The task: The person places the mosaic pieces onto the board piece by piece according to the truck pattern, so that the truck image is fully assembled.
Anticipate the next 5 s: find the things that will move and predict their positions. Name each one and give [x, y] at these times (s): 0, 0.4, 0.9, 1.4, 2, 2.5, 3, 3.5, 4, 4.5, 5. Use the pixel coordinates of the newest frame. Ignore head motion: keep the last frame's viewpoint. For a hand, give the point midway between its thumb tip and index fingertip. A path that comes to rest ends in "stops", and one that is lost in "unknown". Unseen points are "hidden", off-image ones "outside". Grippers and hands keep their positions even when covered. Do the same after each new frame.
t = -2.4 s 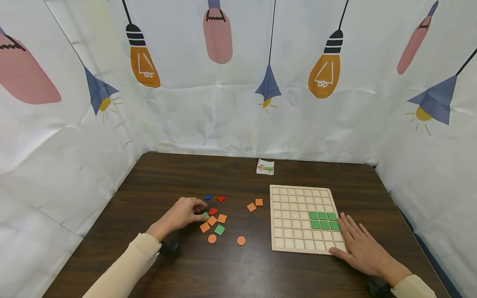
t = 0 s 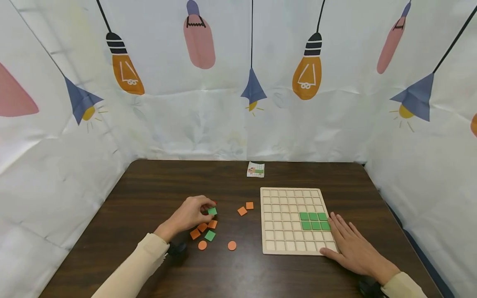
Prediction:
green square tile: [212, 211] [222, 209] [238, 205] [256, 204] [277, 208] [291, 213] [295, 215] stops
left hand: [206, 214] [216, 211] [233, 208] [250, 207] [273, 210] [289, 215] [293, 217] [293, 217] [292, 217] [276, 212] [251, 208]

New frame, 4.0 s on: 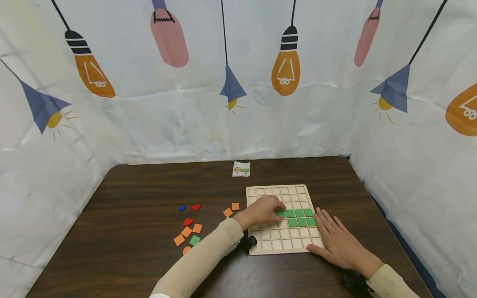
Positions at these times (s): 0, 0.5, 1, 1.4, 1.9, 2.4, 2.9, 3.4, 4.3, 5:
green square tile: [195, 241] [195, 241] [195, 241] [195, 241] [195, 241] [195, 241] [194, 242] [195, 240] [195, 238] [209, 230]
left hand: [279, 216] [262, 212] [236, 209] [220, 216] [202, 227] [192, 239] [190, 244] [191, 244] [191, 243] [205, 234]

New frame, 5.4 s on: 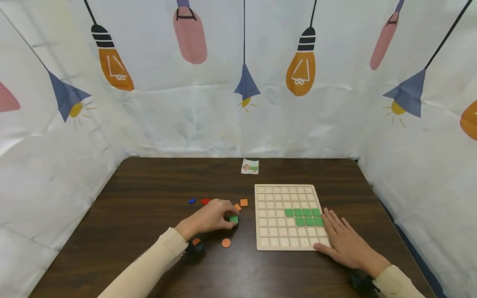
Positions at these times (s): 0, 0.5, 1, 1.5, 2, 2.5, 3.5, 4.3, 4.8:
green square tile: [233, 219] [251, 216] [267, 217] [280, 217] [288, 219] stops
left hand: [229, 223] [248, 220] [265, 220] [277, 220] [287, 223] [289, 223] [283, 222] [260, 212] [249, 210]

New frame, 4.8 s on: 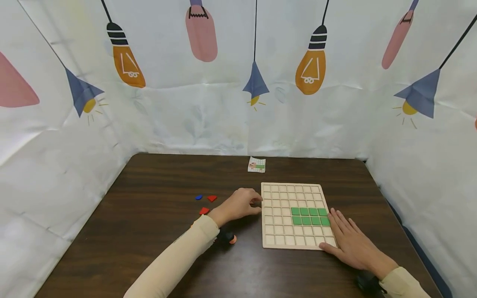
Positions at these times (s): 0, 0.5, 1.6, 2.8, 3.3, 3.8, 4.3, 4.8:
orange square tile: hidden hidden [242, 205] [258, 203] [269, 205] [277, 210] [281, 212] [286, 216]
left hand: [255, 208] [246, 205] [237, 207] [254, 206] [265, 208] [273, 212] [277, 215] [283, 218]

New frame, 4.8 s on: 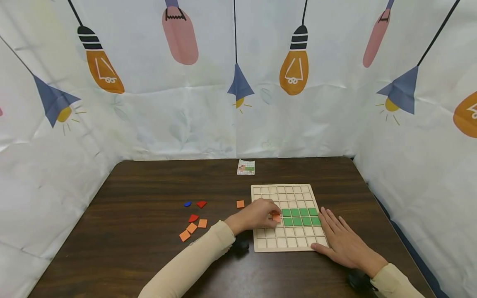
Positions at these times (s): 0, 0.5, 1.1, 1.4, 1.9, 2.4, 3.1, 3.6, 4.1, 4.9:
orange square tile: [240, 204] [240, 204] [240, 204] [240, 204] [240, 204] [240, 204] [240, 204] [240, 203] [246, 202] [262, 202]
left hand: [273, 221] [275, 224] [274, 225] [273, 222] [256, 210] [242, 205] [236, 205] [236, 205] [242, 203] [259, 204]

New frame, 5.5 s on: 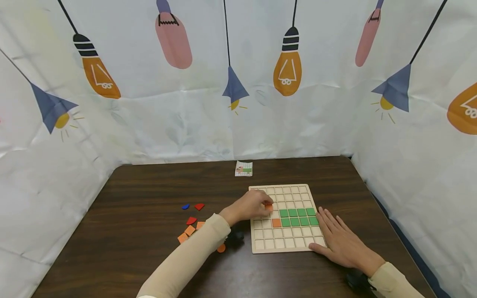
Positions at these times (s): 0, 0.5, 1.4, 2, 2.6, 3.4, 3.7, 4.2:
left hand: [266, 210] [272, 214] [273, 216] [272, 215] [251, 211] [222, 214] [209, 219] [198, 225]

